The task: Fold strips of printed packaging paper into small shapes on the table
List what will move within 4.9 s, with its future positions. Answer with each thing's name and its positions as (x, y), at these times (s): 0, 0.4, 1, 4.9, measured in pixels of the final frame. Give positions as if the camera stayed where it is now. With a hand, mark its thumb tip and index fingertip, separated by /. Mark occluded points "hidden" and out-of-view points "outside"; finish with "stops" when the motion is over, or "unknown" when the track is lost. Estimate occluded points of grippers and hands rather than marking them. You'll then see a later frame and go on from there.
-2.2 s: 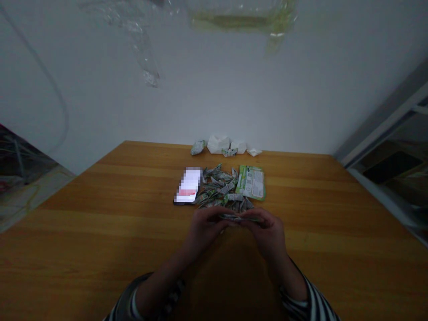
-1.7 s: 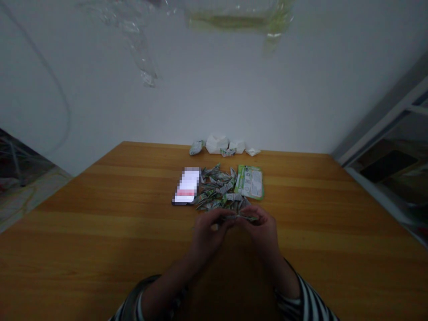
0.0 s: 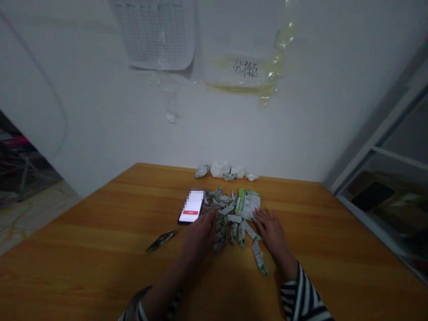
bunch of folded printed paper strips: (163, 240) (177, 236) (201, 230) hidden
folded printed paper strip: (259, 257) (259, 257) (259, 257) (238, 237)
left hand: (214, 219)/(217, 208) (172, 228)/(170, 216) (193, 238)/(193, 246) unknown
right hand: (255, 221)/(251, 215) (260, 219)/(255, 216) (255, 220)/(255, 206) (241, 238)/(240, 228)

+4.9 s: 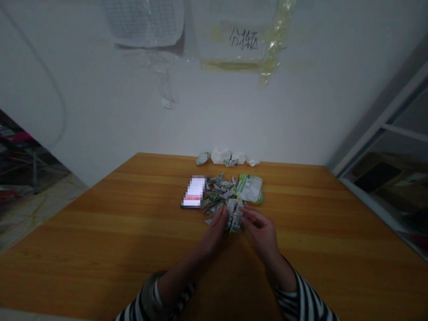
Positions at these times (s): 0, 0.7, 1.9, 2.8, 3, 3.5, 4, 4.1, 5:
bunch of folded printed paper strips: hidden (234, 215) (238, 207) (220, 212) (217, 210) (222, 206) (230, 214) stops
folded printed paper strip: hidden hidden hidden (251, 211) (249, 210) (248, 207) (237, 212) (237, 212) (234, 215)

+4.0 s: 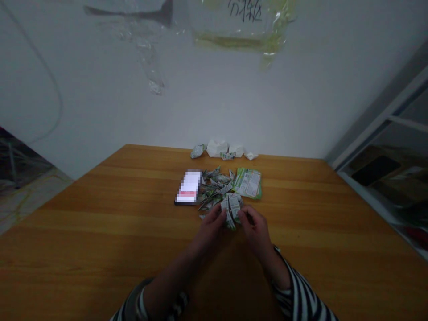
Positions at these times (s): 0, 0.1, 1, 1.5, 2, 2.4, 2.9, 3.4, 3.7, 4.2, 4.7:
bunch of folded printed paper strips: (227, 212) (227, 212) (225, 213) (226, 210) (223, 209) (210, 201) (222, 207) (223, 211) (226, 212) (228, 212) (234, 218)
folded printed paper strip: hidden hidden hidden hidden hidden (240, 208) (230, 213) (229, 212) (231, 212) (234, 213) (239, 220)
left hand: (230, 210)/(232, 202) (230, 210)/(231, 202) (227, 211)/(228, 206) (231, 212)/(233, 211) (225, 208)/(229, 204) (215, 198)/(217, 197) (225, 205)/(230, 201) (226, 206)/(228, 199) (227, 208)/(228, 198) (233, 211)/(232, 202) (234, 213)/(235, 205)
right hand: (239, 212)/(239, 221) (239, 213)/(239, 222) (233, 221)/(232, 227) (230, 222)/(226, 227) (241, 212)/(237, 211) (241, 216)/(244, 220) (234, 221)/(235, 229) (233, 222)/(234, 229) (233, 222)/(235, 228) (237, 214)/(235, 213) (235, 220)/(235, 214)

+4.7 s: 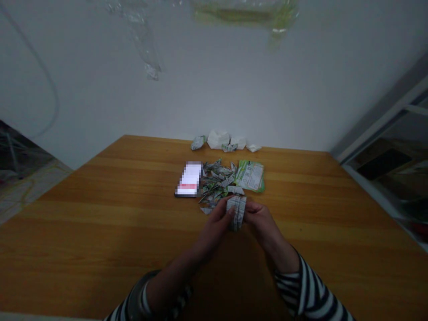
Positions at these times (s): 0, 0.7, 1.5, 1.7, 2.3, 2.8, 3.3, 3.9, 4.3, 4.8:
bunch of folded printed paper strips: (235, 211) (223, 205) (222, 205) (221, 204) (221, 203) (227, 207) (228, 208) (231, 209) stops
folded printed paper strip: (241, 213) (241, 210) (235, 207) (236, 207) (234, 208) (235, 209) (236, 211) (236, 209) hidden hidden
left hand: (236, 207)/(237, 198) (237, 210)/(230, 194) (233, 211)/(226, 193) (234, 211)/(226, 193) (224, 193)/(230, 194) (226, 197)/(231, 194) (226, 198)/(231, 195) (229, 201)/(235, 198) (246, 218)/(239, 203) (243, 216)/(238, 205)
right hand: (237, 213)/(236, 207) (237, 213)/(236, 204) (231, 215)/(234, 212) (234, 212)/(234, 214) (235, 212)/(236, 214) (234, 214)/(235, 217) (234, 214)/(235, 217) (233, 216)/(231, 216) (237, 219)/(236, 215) (238, 218)/(233, 208)

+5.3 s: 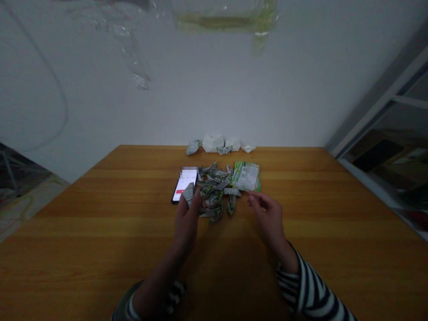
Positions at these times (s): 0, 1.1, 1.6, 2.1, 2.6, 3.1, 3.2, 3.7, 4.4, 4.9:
bunch of folded printed paper strips: (189, 193) (217, 209) (217, 208) (219, 208) (220, 208) (222, 206) (223, 206) (227, 210) (218, 205) (191, 194)
left hand: (201, 193)/(202, 194) (214, 197)/(228, 198) (217, 203)/(224, 199) unknown
right hand: (250, 197)/(246, 193) (230, 218)/(231, 218) (232, 219)/(232, 222) (231, 220)/(229, 224) (226, 217)/(230, 210) (228, 216)/(226, 210) (228, 217)/(226, 212) (227, 218)/(225, 212) (228, 218)/(220, 205) (223, 221)/(222, 216)

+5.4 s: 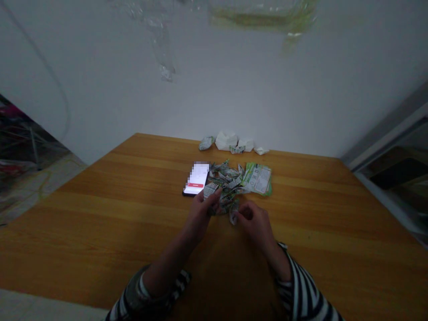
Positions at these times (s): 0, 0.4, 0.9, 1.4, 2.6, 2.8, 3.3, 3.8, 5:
bunch of folded printed paper strips: (211, 192) (215, 193) (223, 199) (218, 200) (233, 208) (235, 209) (239, 211) (238, 214) (192, 187)
folded green and white paper strip: (233, 215) (230, 215) (231, 210) (238, 215) (246, 214) (248, 215) (250, 214) (249, 215) hidden
left hand: (224, 191)/(217, 199) (224, 191)/(223, 196) (228, 195)/(229, 202) (225, 197)/(227, 200) unknown
right hand: (237, 212)/(240, 214) (235, 212)/(238, 215) (234, 210)/(236, 209) (243, 216)/(241, 212) (248, 218)/(247, 224) (249, 219)/(247, 225) (243, 220)/(244, 229) (243, 220)/(243, 227) (220, 206)/(218, 209)

